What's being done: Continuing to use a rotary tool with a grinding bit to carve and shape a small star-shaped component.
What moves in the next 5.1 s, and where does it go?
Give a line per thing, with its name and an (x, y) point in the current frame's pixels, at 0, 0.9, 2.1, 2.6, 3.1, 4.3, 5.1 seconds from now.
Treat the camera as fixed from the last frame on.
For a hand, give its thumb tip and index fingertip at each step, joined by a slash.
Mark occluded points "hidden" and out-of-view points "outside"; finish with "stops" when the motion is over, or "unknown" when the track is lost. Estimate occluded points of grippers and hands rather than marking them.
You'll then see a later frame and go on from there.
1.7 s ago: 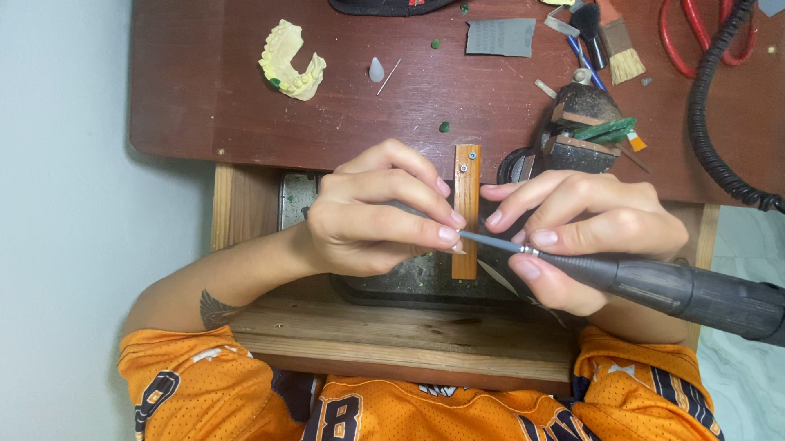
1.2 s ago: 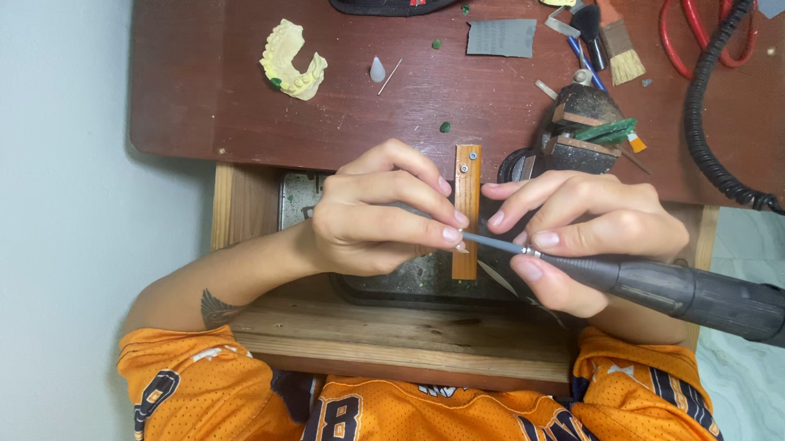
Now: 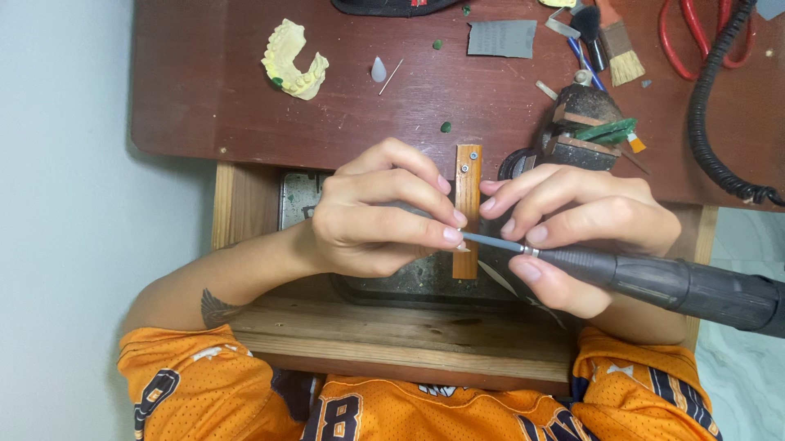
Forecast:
dark gray rotary tool: (650, 279) (663, 267) (655, 271) (649, 271) (655, 272) (650, 275) (661, 268)
left hand: (446, 241)/(455, 236) (447, 228)/(450, 218) (446, 233)/(455, 228) stops
right hand: (516, 259)/(535, 239) (555, 253)/(578, 230) (531, 250)/(558, 235) (521, 249)/(551, 236) (531, 248)/(558, 237) (521, 251)/(551, 241) (538, 251)/(563, 239)

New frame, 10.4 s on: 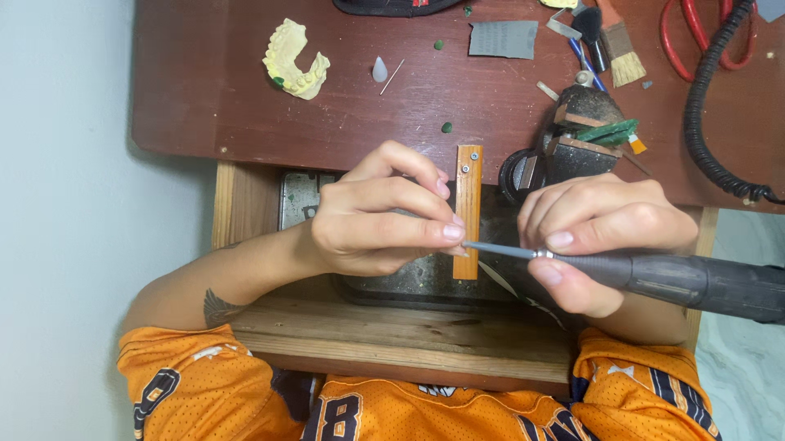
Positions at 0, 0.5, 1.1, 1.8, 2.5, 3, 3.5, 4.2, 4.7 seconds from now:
left hand: (445, 239)/(456, 232) (443, 244)/(456, 233) (450, 247)/(457, 232) (457, 249)/(461, 231) stops
right hand: (532, 259)/(559, 245) (531, 259)/(557, 245) (534, 257)/(558, 245) (532, 258)/(558, 247) (524, 256)/(554, 246) (523, 256)/(552, 245) (553, 254)/(577, 241) (531, 251)/(559, 243) (531, 252)/(557, 244)

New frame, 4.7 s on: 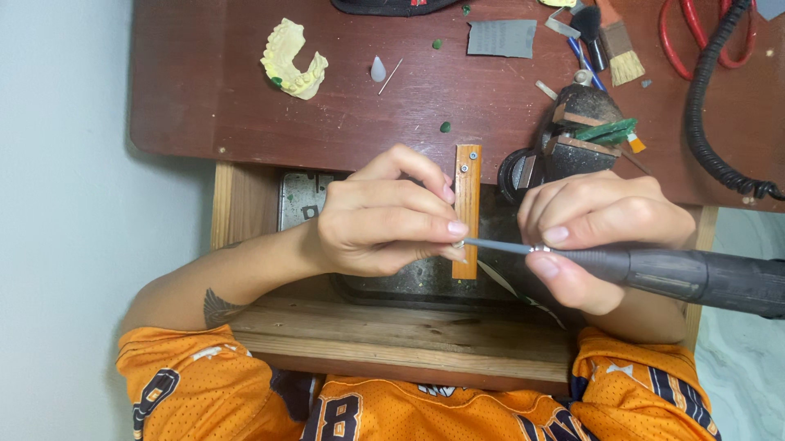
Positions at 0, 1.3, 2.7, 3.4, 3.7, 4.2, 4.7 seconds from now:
dark gray rotary tool: (656, 271) (654, 270) (655, 270) (658, 282) (662, 286) (652, 283) (647, 284)
small metal star-shaped piece: (459, 243) (460, 242) (459, 239) (454, 226) (454, 231) (455, 239) (456, 247)
right hand: (530, 252)/(555, 244) (530, 250)/(556, 239) (530, 253)/(558, 242) (536, 267)/(562, 242) (534, 275)/(567, 248) (524, 267)/(560, 247) (517, 267)/(552, 250)

